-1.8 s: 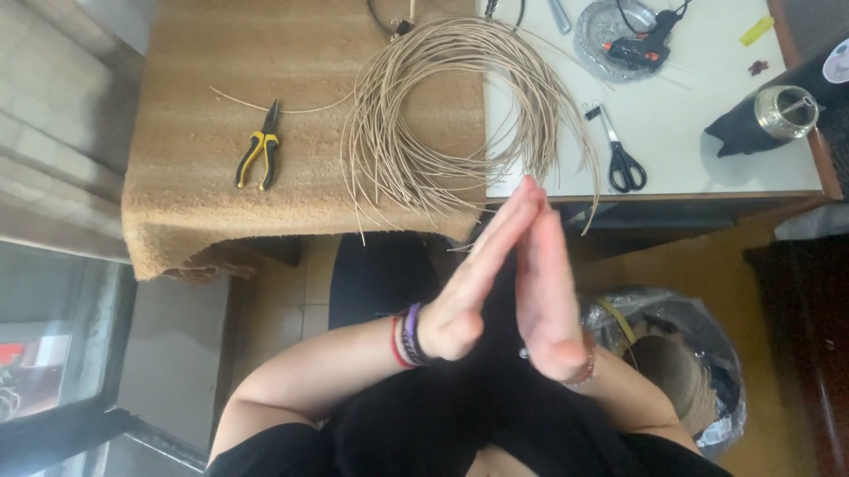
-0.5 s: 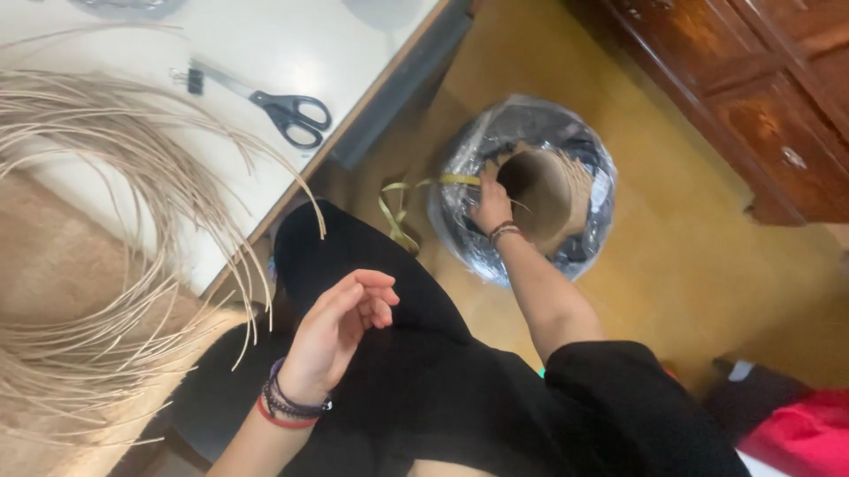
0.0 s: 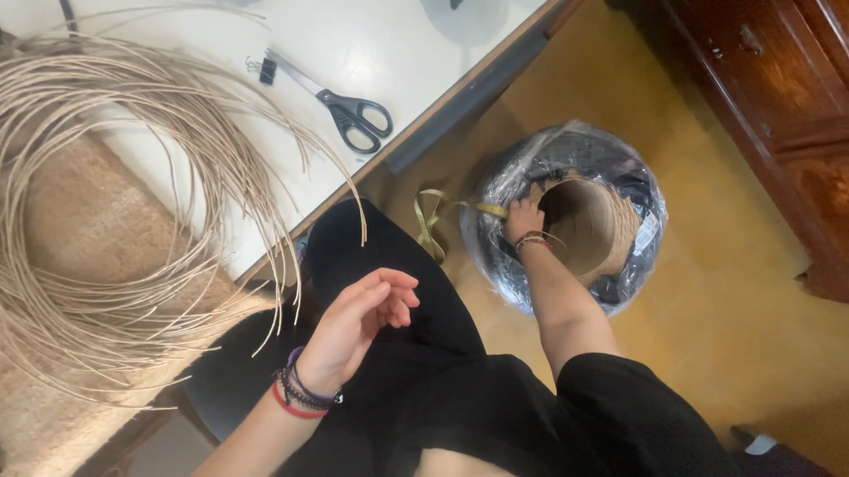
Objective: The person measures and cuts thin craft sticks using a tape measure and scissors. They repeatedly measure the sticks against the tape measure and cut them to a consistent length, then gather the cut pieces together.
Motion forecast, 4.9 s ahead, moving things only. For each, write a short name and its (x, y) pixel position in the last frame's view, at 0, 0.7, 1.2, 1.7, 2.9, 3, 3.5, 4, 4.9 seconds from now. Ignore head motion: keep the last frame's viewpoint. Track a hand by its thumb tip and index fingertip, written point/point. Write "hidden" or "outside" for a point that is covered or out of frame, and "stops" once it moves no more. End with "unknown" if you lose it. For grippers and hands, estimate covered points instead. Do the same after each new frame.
yellow tape measure: (458, 204) (454, 258) (397, 365) outside (250, 470) (262, 448) outside outside outside
thin beige craft strands: (554, 240) (408, 230) hidden hidden (258, 365) (312, 324) (207, 443) (228, 445) (250, 465)
left hand: (385, 283)/(414, 283) (441, 318)/(436, 255) (344, 417)/(360, 427) outside outside outside outside outside outside
right hand: (510, 213)/(513, 207) (469, 279)/(475, 276) (440, 334)/(435, 323) outside (303, 388)/(302, 391) (352, 352)/(372, 342) (261, 437)/(247, 450) (283, 445)/(276, 444) (286, 456)/(295, 476)

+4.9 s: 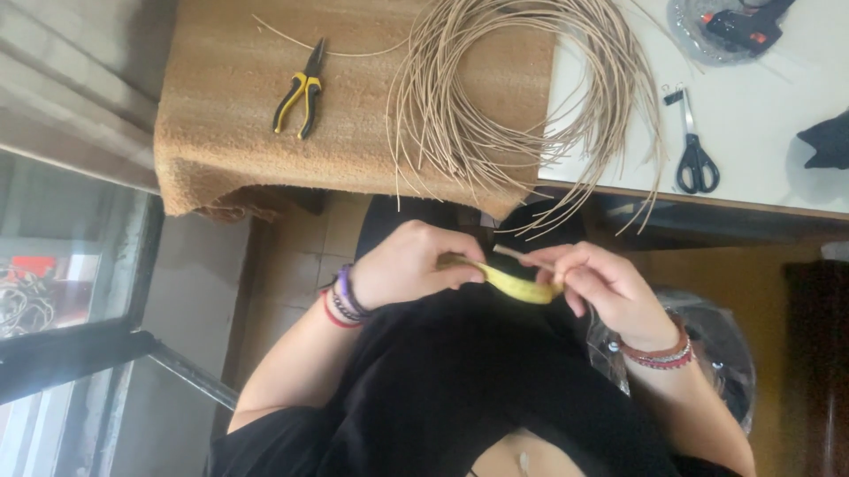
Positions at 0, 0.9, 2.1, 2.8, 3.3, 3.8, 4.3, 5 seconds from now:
yellow tape measure: (517, 288) (514, 252) (476, 258) (465, 264) (499, 287) (492, 289) (534, 298) (515, 285)
thin beige craft strands: (521, 257) (489, 238) (446, 254) (459, 258) (504, 274) (500, 282) (543, 286) (526, 274)
left hand: (481, 278)/(484, 272) (495, 240)/(494, 236) (404, 201)/(383, 141) (360, 230)/(359, 232) (504, 278)/(500, 278) (408, 265)/(405, 263) (542, 288)/(535, 291) (455, 265)/(438, 275)
right hand: (567, 270)/(556, 286) (536, 265)/(530, 271) (510, 255)/(498, 260) (577, 280)/(563, 282) (510, 278)/(506, 288) (606, 298)/(595, 306) (556, 288)/(544, 287) (609, 280)/(602, 273)

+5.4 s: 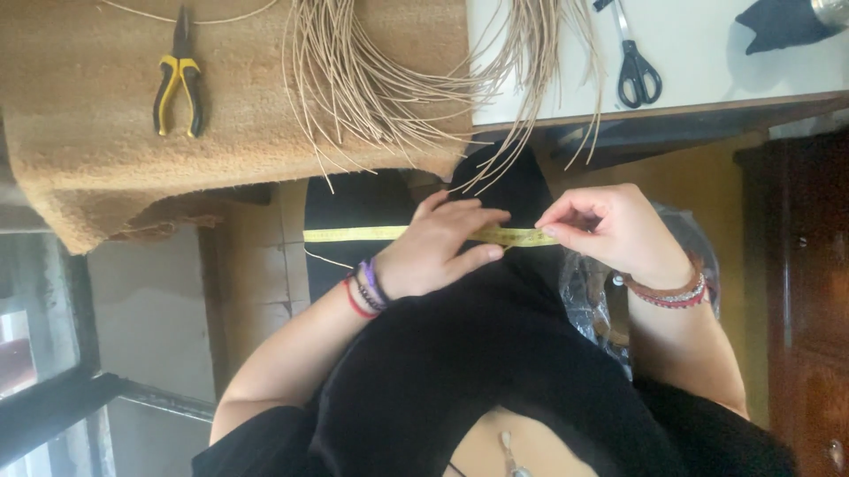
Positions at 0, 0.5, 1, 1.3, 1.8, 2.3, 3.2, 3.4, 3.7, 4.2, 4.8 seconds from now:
yellow tape measure: (511, 237) (512, 227) (506, 231) (502, 233) (400, 236) (408, 247) stops
black-handled scissors: (631, 56) (631, 56) (631, 56) (631, 56) (631, 56) (631, 56) (631, 56) (630, 53) (633, 86) (585, 217) (458, 210)
thin beige craft strands: (511, 233) (512, 231) (507, 233) (505, 235) (514, 231) (515, 237) (550, 155) (558, 141) (554, 141) (496, 145) (437, 195)
left hand: (502, 251)/(503, 218) (501, 247)/(499, 244) (501, 235)/(502, 249) (498, 235)/(501, 250) (507, 236)/(512, 247) (469, 249)/(480, 242) (525, 156)/(531, 176) (533, 143)/(534, 167) (519, 149)/(525, 172) (472, 159)/(481, 183) (436, 197)/(444, 216)
right hand: (546, 228)/(540, 223) (553, 221)/(548, 218) (519, 230)/(510, 223) (514, 233)/(508, 225) (517, 228)/(521, 224) (559, 240)/(564, 235) (591, 121)/(592, 117) (632, 90)/(652, 79) (640, 121)/(655, 102) (587, 274)/(564, 236) (460, 266)/(455, 221)

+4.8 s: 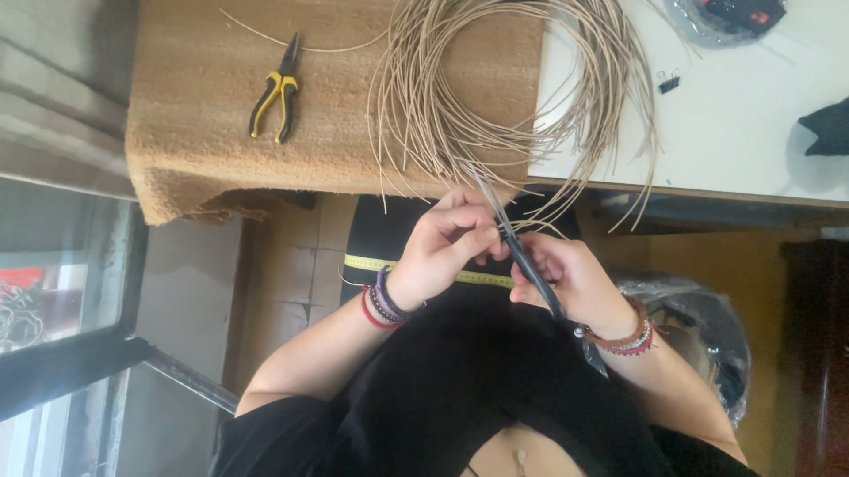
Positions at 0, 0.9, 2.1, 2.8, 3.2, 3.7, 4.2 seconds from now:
black-handled scissors: (515, 246) (527, 188) (498, 113) stops
thin beige craft strands: (497, 229) (473, 211) (511, 215) (467, 216) (511, 244) (464, 256) (482, 240)
left hand: (497, 231)/(501, 250) (467, 220)/(471, 238) (521, 221)/(521, 211) (379, 157)/(370, 170) (513, 264)/(493, 264) (423, 263)/(419, 208) (398, 236)/(387, 239)
right hand: (505, 298)/(504, 256) (521, 237)/(517, 208) (516, 237)/(504, 240) (564, 244)/(551, 255) (516, 260)/(512, 267) (553, 253)/(549, 259) (581, 247)/(573, 252)

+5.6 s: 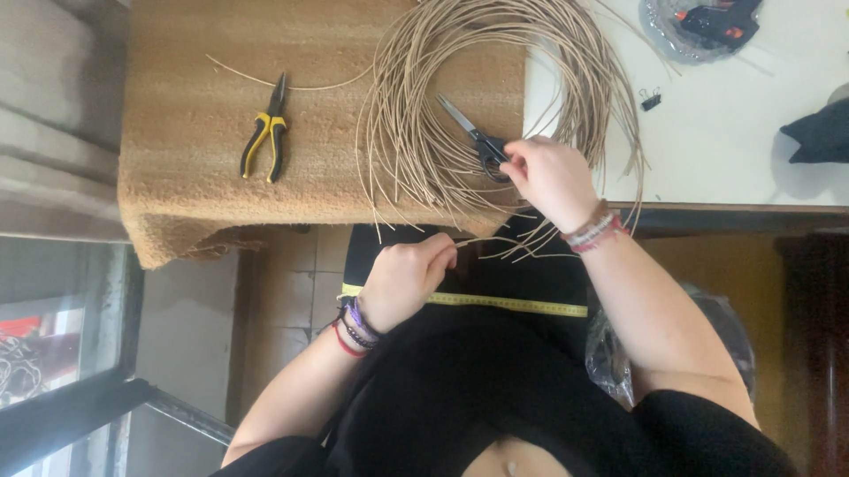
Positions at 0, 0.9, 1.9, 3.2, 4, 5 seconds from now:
black-handled scissors: (480, 139) (544, 278) (517, 272) (481, 153) (484, 161) (484, 161)
thin beige craft strands: (467, 241) (465, 230) (483, 248) (475, 279) (479, 220) (471, 225)
left hand: (454, 252)/(446, 265) (445, 222)/(453, 239) (477, 249)/(476, 259) (467, 290)/(470, 310) (480, 224)/(499, 228) (436, 186)/(462, 197)
right hand: (502, 170)/(504, 155) (548, 328)/(532, 295) (513, 323)/(501, 284) (498, 178)/(497, 156) (527, 249)/(524, 248) (499, 246)/(482, 265)

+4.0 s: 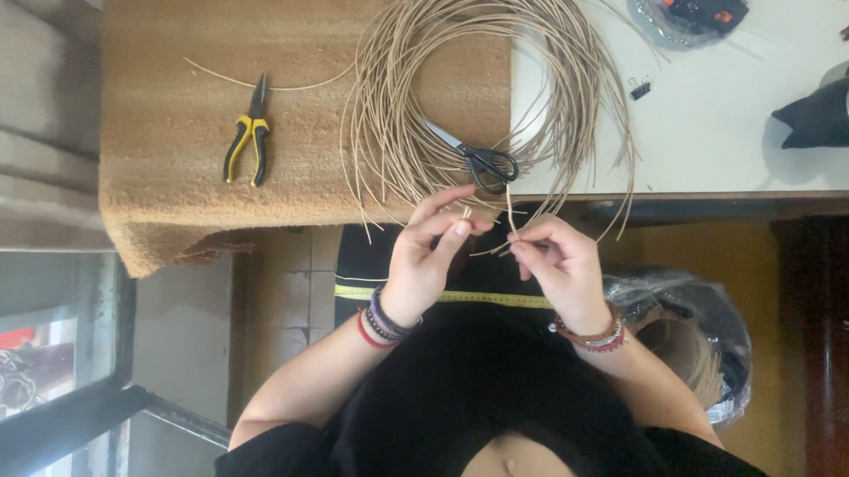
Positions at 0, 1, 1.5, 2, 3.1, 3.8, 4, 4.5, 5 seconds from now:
black-handled scissors: (472, 154) (472, 154) (472, 154) (472, 154) (472, 154) (472, 154) (469, 150) (490, 145) (522, 271)
thin beige craft strands: (467, 216) (459, 222) (415, 265) (489, 273) (459, 256) (447, 232) (431, 222) (440, 224) (455, 228)
left hand: (467, 221)/(487, 224) (421, 183)/(448, 193) (288, 186)/(278, 154) (461, 290)/(467, 278) (389, 259)/(384, 264) (437, 244)/(433, 252) (416, 236)/(415, 245) (423, 236)/(420, 253) (444, 239)/(441, 259)
right hand: (517, 244)/(515, 243) (489, 241)/(472, 262) (539, 265)/(536, 279) (522, 277)/(507, 273) (561, 253)/(537, 237) (498, 189)/(501, 187) (481, 172)/(482, 142) (503, 181)/(504, 148) (526, 322)/(515, 291)

